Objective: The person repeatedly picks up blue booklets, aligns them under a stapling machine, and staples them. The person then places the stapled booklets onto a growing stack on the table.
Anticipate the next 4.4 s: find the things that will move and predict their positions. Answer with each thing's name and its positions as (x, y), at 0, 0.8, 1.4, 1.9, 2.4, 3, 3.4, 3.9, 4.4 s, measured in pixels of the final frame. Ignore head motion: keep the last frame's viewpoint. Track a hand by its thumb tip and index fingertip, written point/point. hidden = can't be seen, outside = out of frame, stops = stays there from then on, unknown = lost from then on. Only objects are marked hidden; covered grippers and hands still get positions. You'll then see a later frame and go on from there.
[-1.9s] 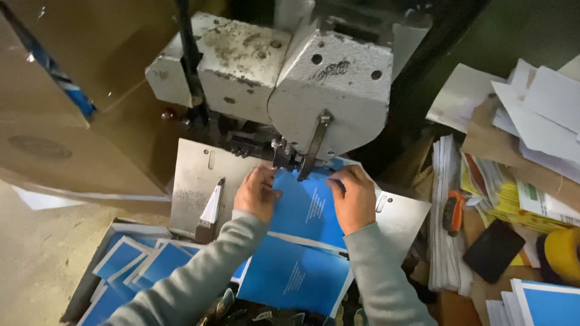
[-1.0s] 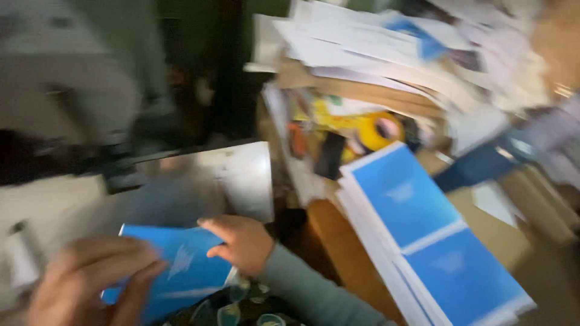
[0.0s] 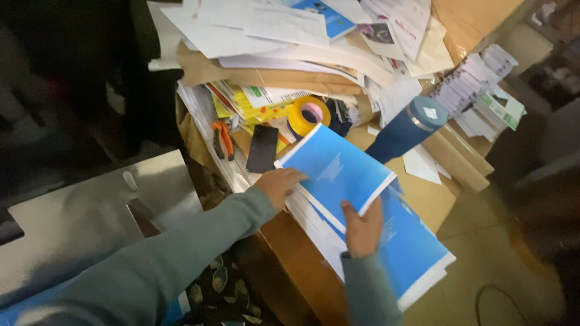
blue booklet: (335, 172) (322, 247) (300, 261) (185, 255) (147, 214) (27, 249) outside outside (30, 252)
left hand: (298, 192)/(308, 177) (286, 241)/(289, 225) (240, 254)/(246, 243) (110, 264)/(116, 264) (77, 213)/(80, 217) outside outside outside outside
right hand: (340, 205)/(365, 184) (312, 259)/(332, 244) (326, 263)/(330, 268) (230, 218)/(240, 215) (204, 176)/(219, 174) (82, 189)/(89, 180) (13, 207)/(16, 205) (26, 205)/(26, 202) (26, 217)/(25, 201)

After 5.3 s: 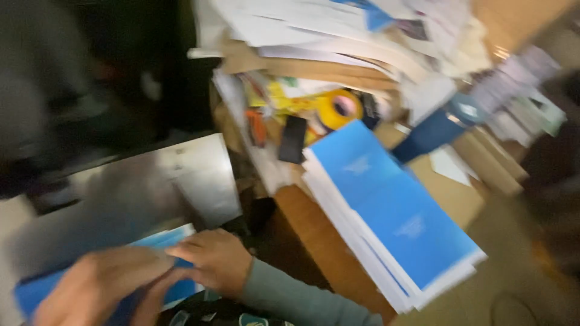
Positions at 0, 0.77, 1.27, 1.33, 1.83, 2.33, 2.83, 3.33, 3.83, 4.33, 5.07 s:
blue booklet: (118, 276) (131, 292) stops
blue booklet: (417, 231) (451, 253) (449, 274) (444, 265) (356, 244) (319, 253) (191, 223) (166, 195) (77, 215) outside outside
left hand: (166, 292)/(169, 268) (390, 239)/(398, 223) (399, 237)/(403, 235) (384, 231)/(386, 227) (318, 239)/(318, 220) (265, 240)/(268, 240) (114, 227)/(126, 224) (118, 188)/(119, 193) (20, 221)/(23, 222) outside outside
right hand: (181, 271)/(170, 252) (470, 281)/(475, 275) (485, 324)/(504, 292) (459, 320)/(477, 289) (345, 259)/(359, 250) (347, 265)/(337, 243) (279, 206)/(282, 204) (229, 158)/(246, 154) (145, 159)/(149, 149) (86, 174)/(89, 166) (81, 175)/(88, 173)

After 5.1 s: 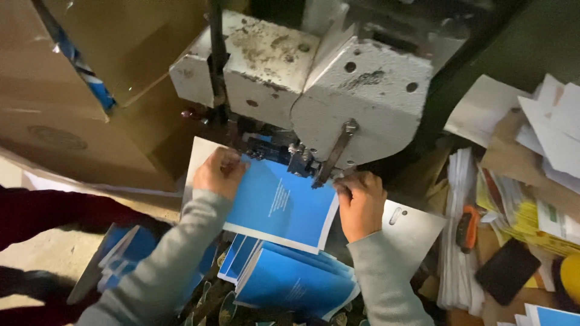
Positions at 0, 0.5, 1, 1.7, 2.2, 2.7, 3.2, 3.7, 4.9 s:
blue booklet: (281, 201) (316, 211) (307, 221) hidden hidden hidden hidden hidden hidden
stack of blue booklets: (290, 279) (290, 279) (290, 279) (304, 284) (230, 253) (130, 266) (164, 263) hidden hidden
blue booklet: (555, 317) (555, 317) (555, 317) (555, 317) (555, 317) (555, 317) (555, 317) (555, 317) outside
left hand: (246, 166)/(238, 161) (294, 201)/(281, 187) (266, 261)/(267, 262) (311, 258)/(313, 245) (217, 278)/(196, 240) (126, 267)/(117, 265) (157, 263)/(130, 260) (351, 252)/(359, 225) outside
right hand: (337, 184)/(341, 185) (340, 187)/(343, 185) (337, 232)/(330, 231) (370, 311)/(375, 285) unknown

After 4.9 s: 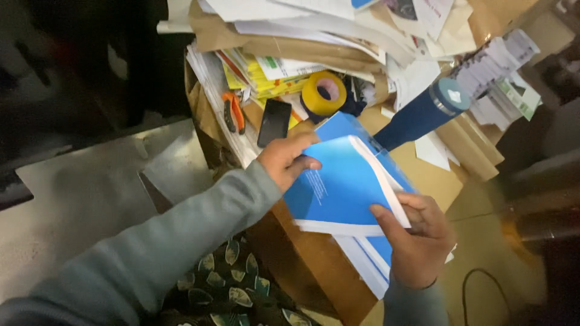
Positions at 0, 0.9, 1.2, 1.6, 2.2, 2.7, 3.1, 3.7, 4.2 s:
blue booklet: (344, 188) (315, 226) (249, 230) (158, 147) (41, 198) outside (33, 211) (38, 325) (114, 262)
left hand: (319, 163)/(323, 143) (264, 210)/(269, 207) (196, 227)/(189, 219) (59, 177)/(70, 188) outside outside outside outside (284, 198)/(303, 189)
right hand: (374, 209)/(390, 200) (348, 247)/(350, 240) (277, 213)/(284, 213) (242, 156)/(248, 148) (112, 153)/(120, 139) (27, 159)/(36, 157) (23, 167)/(28, 161) (102, 277)/(91, 260) (327, 242)/(330, 224)

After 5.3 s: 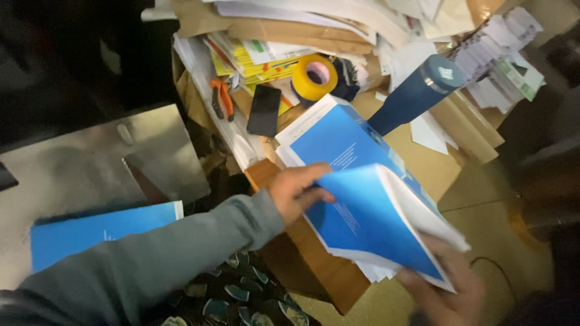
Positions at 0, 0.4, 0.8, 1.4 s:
blue booklet: (381, 222) (339, 217) (313, 219) (166, 171)
left hand: (332, 196)/(337, 190) (288, 208)/(288, 203) (263, 206)/(262, 207) (61, 185)/(71, 195)
right hand: (396, 266)/(413, 237) (319, 237)/(325, 228) (339, 241)/(338, 231) (216, 162)/(228, 139)

